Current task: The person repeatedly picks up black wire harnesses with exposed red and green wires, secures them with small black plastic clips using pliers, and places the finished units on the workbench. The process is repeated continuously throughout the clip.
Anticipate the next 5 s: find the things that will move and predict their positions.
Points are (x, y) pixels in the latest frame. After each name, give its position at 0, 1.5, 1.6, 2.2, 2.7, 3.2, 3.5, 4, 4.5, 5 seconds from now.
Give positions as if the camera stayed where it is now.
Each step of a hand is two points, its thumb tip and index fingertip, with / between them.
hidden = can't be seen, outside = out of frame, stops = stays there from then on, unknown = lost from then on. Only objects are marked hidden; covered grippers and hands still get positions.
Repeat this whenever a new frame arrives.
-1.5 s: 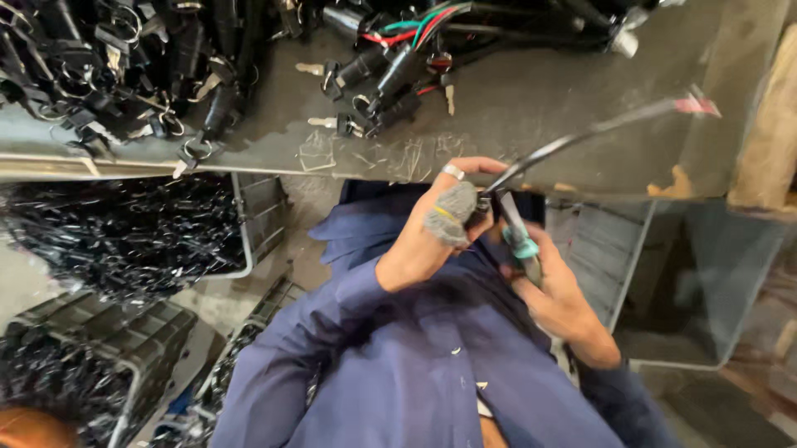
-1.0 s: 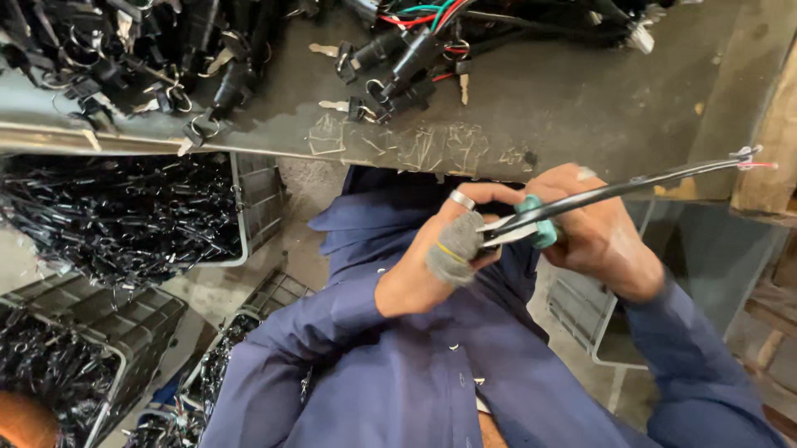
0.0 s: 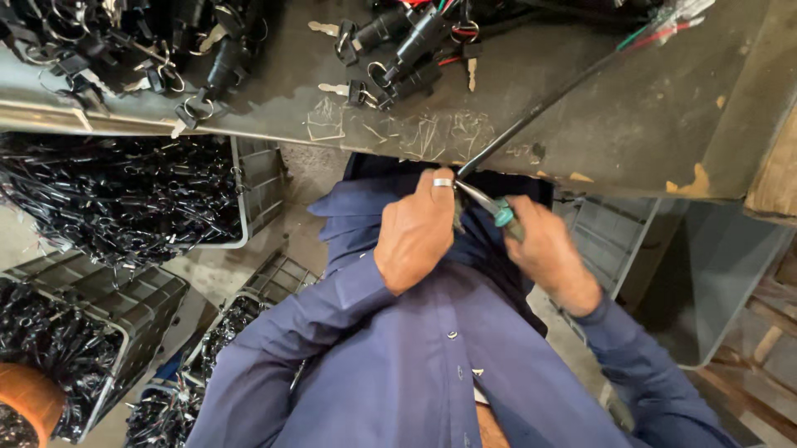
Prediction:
teal-handled needle-nose pliers: (502, 213) (628, 99) (648, 81) stops
black wire harness with key switch: hidden hidden outside (681, 194) (598, 163) (644, 155) (609, 190) (630, 160) (615, 152) (644, 202)
right hand: (506, 225)/(506, 202) (632, 149)/(657, 115) (618, 170)/(617, 95) outside (776, 167)/(706, 168) (561, 193)/(550, 167) (526, 209)/(537, 192) (525, 207)/(524, 174) (491, 232)/(494, 202) (548, 234)/(536, 212)

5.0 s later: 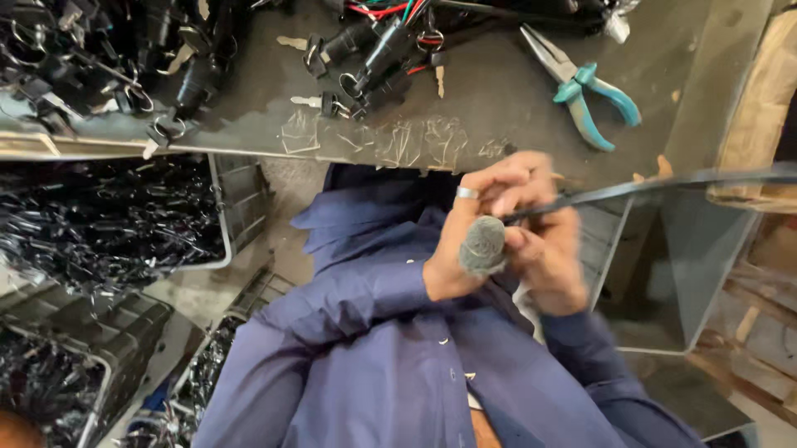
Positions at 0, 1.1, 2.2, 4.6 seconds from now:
teal-handled needle-nose pliers: (578, 85) (516, 228) (488, 220) (565, 83)
black wire harness with key switch: (604, 193) (571, 202) (493, 120) hidden
left hand: (512, 219)/(510, 178) (484, 252)/(489, 200) (444, 218)/(436, 198) (440, 98)/(469, 28)
right hand: (515, 232)/(504, 212) (517, 245)/(505, 207) (501, 236)/(486, 207) (583, 133)/(547, 107)

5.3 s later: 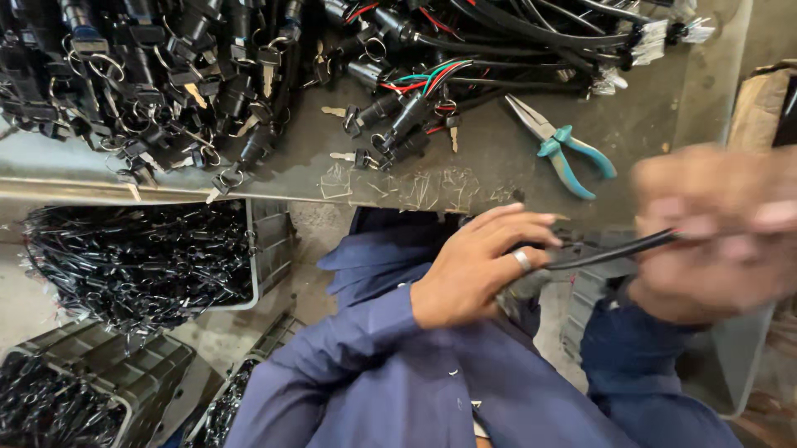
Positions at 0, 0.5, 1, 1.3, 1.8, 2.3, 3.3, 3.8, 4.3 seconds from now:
teal-handled needle-nose pliers: (558, 143) (558, 143) (558, 143) (558, 143) (558, 143) (558, 143) (549, 272) (537, 262) (511, 258)
black wire harness with key switch: (629, 248) (601, 213) (586, 232) (582, 229) (559, 185) (540, 192) (527, 180) (581, 231) (512, 175)
left hand: (524, 283)/(538, 258) (506, 271)/(506, 247) (479, 253)/(489, 212) (469, 273)/(500, 227) (481, 253)/(479, 215) (478, 244)/(481, 213) (469, 225)/(479, 207) (501, 282)/(510, 233) (468, 260)/(465, 234)
right hand: (773, 219)/(728, 240) (602, 228)/(566, 219) (498, 241)/(541, 195) (505, 253)/(535, 195) (496, 252)/(511, 215) (473, 272)/(474, 236) (531, 292)/(537, 263) (539, 271)/(529, 238) (525, 278)/(514, 245)

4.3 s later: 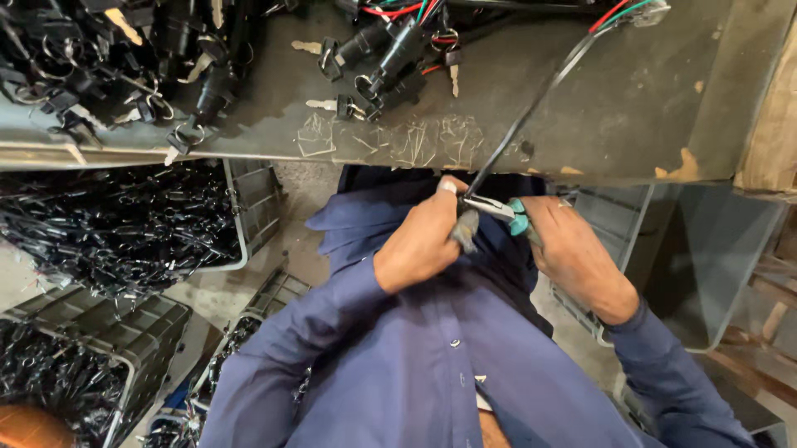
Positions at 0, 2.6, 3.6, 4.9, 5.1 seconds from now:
teal-handled needle-nose pliers: (517, 217) (592, 93) stops
black wire harness with key switch: hidden outside (645, 185) (600, 171) (548, 109)
left hand: (469, 220)/(465, 192) (451, 39)/(471, 14) (509, 234)/(519, 215) (498, 221)/(501, 178) (492, 197)/(480, 158)
right hand: (530, 237)/(519, 202) (554, 169)/(536, 126) outside (505, 188)/(535, 160) (515, 211)/(519, 170)

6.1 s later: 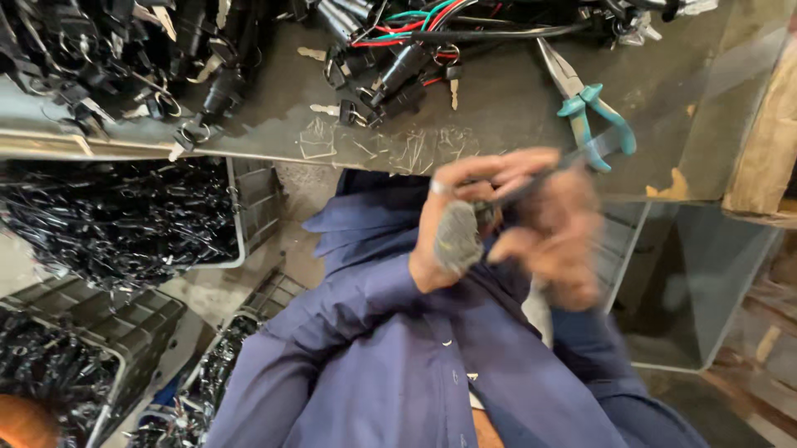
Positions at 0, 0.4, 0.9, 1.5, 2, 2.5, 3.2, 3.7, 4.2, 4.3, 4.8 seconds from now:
teal-handled needle-nose pliers: (583, 102) (564, 227) (521, 233) (514, 225) (505, 228) (493, 238) (528, 228) (613, 96) (637, 67) stops
black wire harness with key switch: (548, 173) (540, 119) (579, 191) (516, 127) (514, 128) (514, 136) (418, 105) (467, 16) hidden hidden hidden
black wire harness with key switch: hidden hidden hidden hidden hidden hidden hidden hidden (584, 175) (592, 165) (614, 184)
left hand: (478, 194)/(483, 162) (465, 183)/(477, 146) (482, 255)/(491, 205) (467, 218)/(460, 200) (449, 220)/(446, 198) (431, 227)/(438, 192) (381, 221)/(373, 171) (323, 77)/(344, 2) (490, 241)/(505, 223) (501, 245)/(517, 212) (502, 234)/(506, 220)
right hand: (487, 207)/(523, 168) (536, 242)/(547, 216) (522, 238)/(514, 204) (532, 246)/(519, 205) (510, 242)/(506, 215) (490, 258)/(491, 227) (525, 222)/(526, 202) (603, 150)/(614, 122) (770, 96)/(737, 96) (778, 126)/(736, 124) (749, 150)/(676, 167)

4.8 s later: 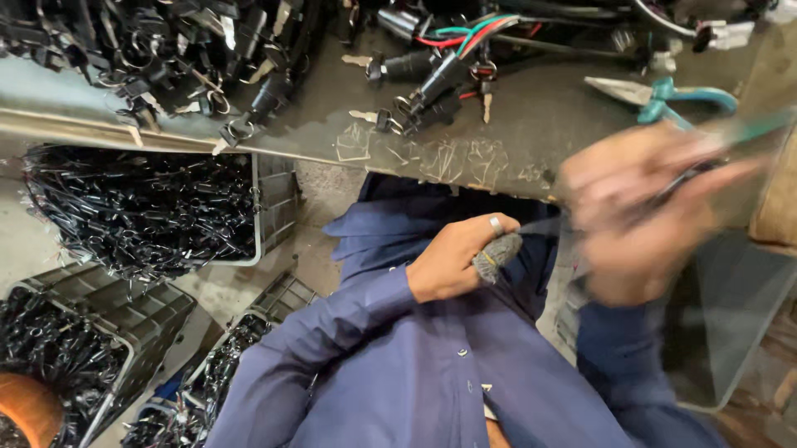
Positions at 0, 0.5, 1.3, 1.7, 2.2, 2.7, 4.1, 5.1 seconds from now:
teal-handled needle-nose pliers: (660, 100) (660, 100) (660, 100) (660, 100) (660, 100) (660, 100) (522, 259) (517, 243)
black wire harness with key switch: (623, 209) (579, 212) (604, 212) (610, 212) (591, 196) (584, 166) (578, 176) (540, 154)
left hand: (511, 252)/(515, 238) (513, 245)/(516, 236) (494, 238)/(502, 204) (485, 255)/(518, 217) (495, 233)/(504, 201) (487, 220)/(490, 182) (491, 223)/(506, 192) (475, 244)/(474, 224)
right hand: (755, 183)/(684, 195) (727, 176)/(680, 176) (535, 228)/(543, 213) (510, 228)/(520, 220) (506, 207)/(514, 200) (491, 248)/(492, 211) (521, 298)/(514, 247) (529, 270)/(513, 232)

